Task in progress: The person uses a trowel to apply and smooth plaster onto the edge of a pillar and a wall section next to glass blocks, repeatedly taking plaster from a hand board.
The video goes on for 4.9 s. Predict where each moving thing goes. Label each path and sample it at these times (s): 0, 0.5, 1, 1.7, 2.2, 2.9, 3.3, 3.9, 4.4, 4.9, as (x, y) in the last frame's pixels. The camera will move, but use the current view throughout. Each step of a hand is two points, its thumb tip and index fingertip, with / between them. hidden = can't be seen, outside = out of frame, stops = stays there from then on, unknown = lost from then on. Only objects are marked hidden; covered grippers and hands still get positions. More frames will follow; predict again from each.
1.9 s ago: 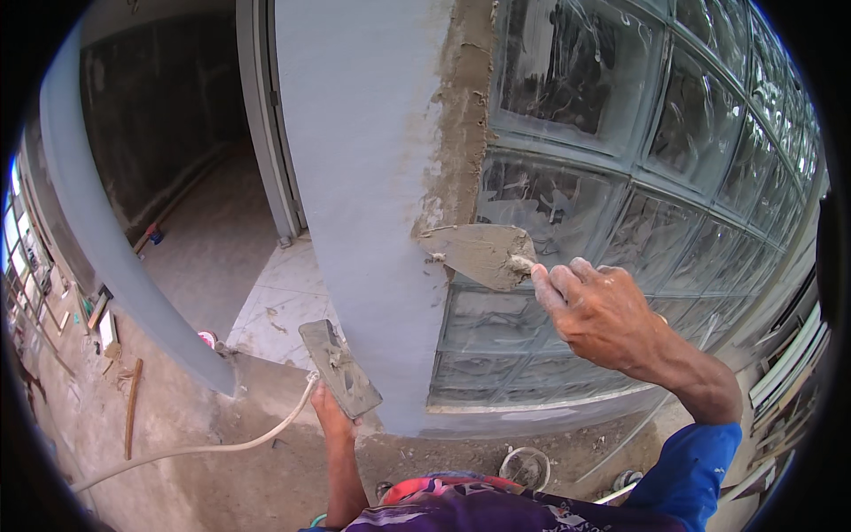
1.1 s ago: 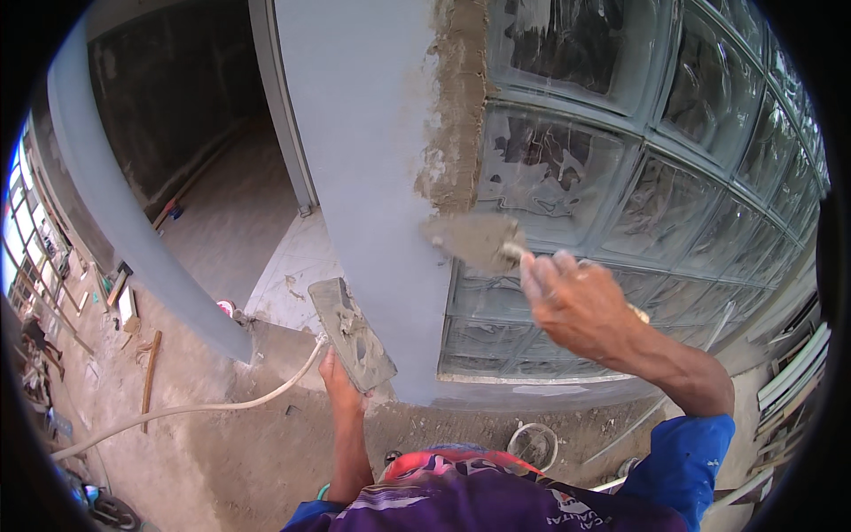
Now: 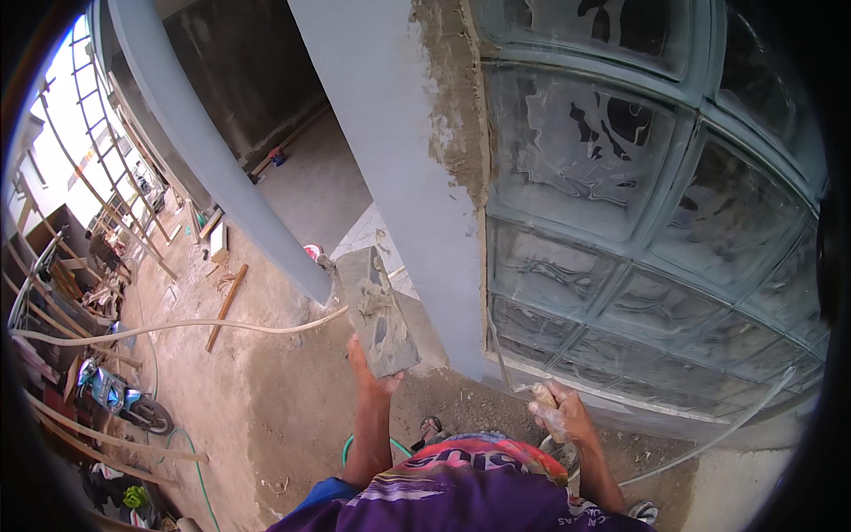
pointed mortar trowel: (504, 370) (502, 364) (503, 374) (502, 223) (498, 231) (522, 204) (513, 272) (526, 209) (525, 235) (502, 192)
rectangular plaster hand board: (376, 311) (398, 306) (416, 312) (386, 313) (394, 305) (398, 300) (401, 295) (396, 296) (388, 294) (377, 299)
left hand: (361, 330)/(382, 322) (384, 322)/(395, 311) (394, 326)/(408, 316) (368, 325)/(379, 316) (374, 317)/(385, 310) (380, 308)/(394, 304) (381, 305)/(395, 300) (380, 303)/(393, 299) (376, 302)/(388, 297) (368, 308)/(379, 307)
right hand: (528, 414)/(534, 395) (560, 389)/(570, 363) (565, 384)/(569, 357) (530, 297)/(541, 273) (515, 300)/(533, 272) (540, 281)/(557, 253) (526, 335)/(543, 313) (537, 285)/(559, 256) (542, 316)/(563, 286) (537, 279)/(557, 248)

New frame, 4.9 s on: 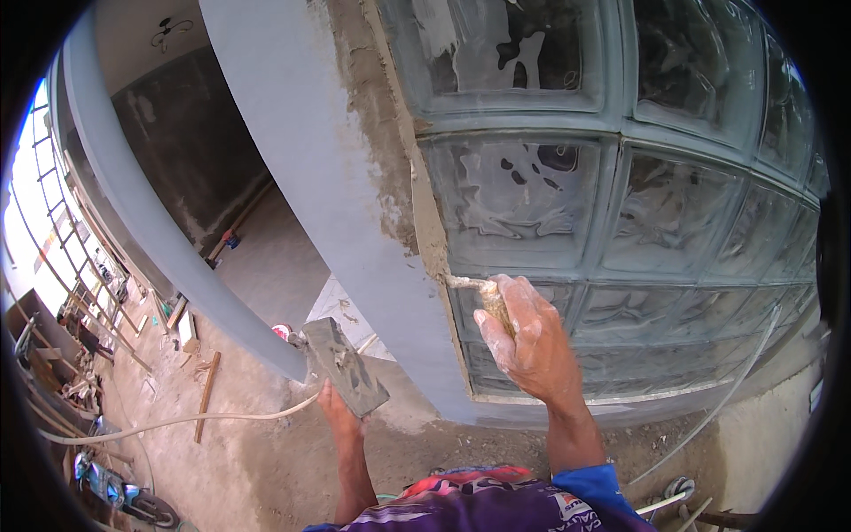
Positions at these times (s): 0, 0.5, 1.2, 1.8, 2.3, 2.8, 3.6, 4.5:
pointed mortar trowel: (433, 246) (445, 253) (430, 276) (444, 261) (455, 324) (485, 280) (419, 405) (458, 407)
rectangular plaster hand board: (344, 367) (347, 366) (350, 365) (359, 365) (369, 356) (363, 355) (351, 332) (339, 341)
left hand: (338, 376)/(349, 374) (338, 375)/(352, 372) (339, 374)/(352, 371) (340, 380)/(352, 374) (350, 368)/(364, 362) (348, 366)/(360, 360) (339, 345)/(350, 336) (328, 352)/(339, 342)
right hand: (484, 319)/(496, 286) (494, 330)/(506, 293) (475, 340)/(487, 307) (490, 327)/(497, 293) (484, 375)/(493, 347) (506, 347)/(514, 320) (437, 456)/(450, 435) (475, 461)/(487, 428)

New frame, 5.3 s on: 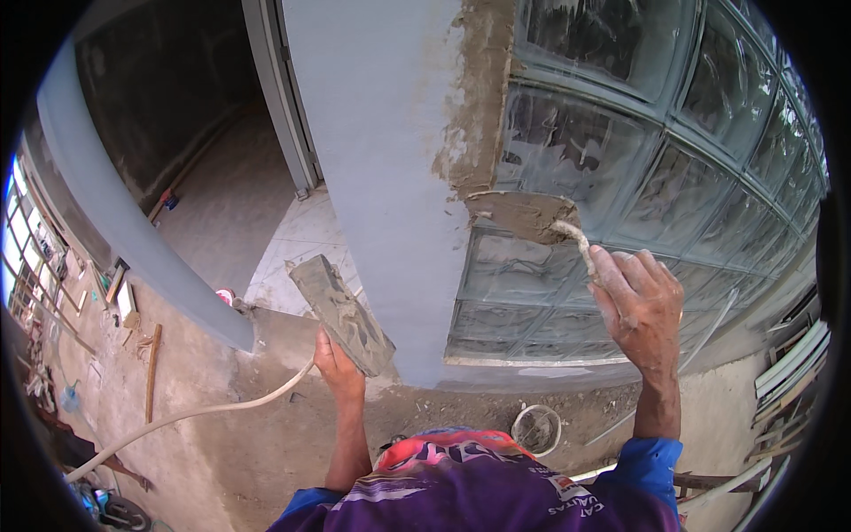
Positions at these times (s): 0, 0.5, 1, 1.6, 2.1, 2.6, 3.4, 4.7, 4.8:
pointed mortar trowel: (536, 218) (578, 104) (545, 156) (569, 4) (541, 71) (577, 234) (575, 387) (549, 443) (543, 446)
rectangular plaster hand board: (342, 315) (351, 314) (359, 310) (363, 309) (369, 304) (369, 310) (526, 330) (520, 415) (525, 411)
left hand: (332, 331)/(341, 317) (341, 328)/(350, 316) (348, 325)/(356, 310) (346, 325)/(363, 309) (358, 318)/(366, 306) (358, 325)/(368, 310) (501, 322)/(529, 339) (520, 406)/(515, 415) (525, 401)/(522, 412)
right hand: (599, 285)/(599, 250) (651, 208)/(655, 162) (628, 235)/(621, 193) (674, 105)/(670, 56) (653, 150)/(646, 107) unknown

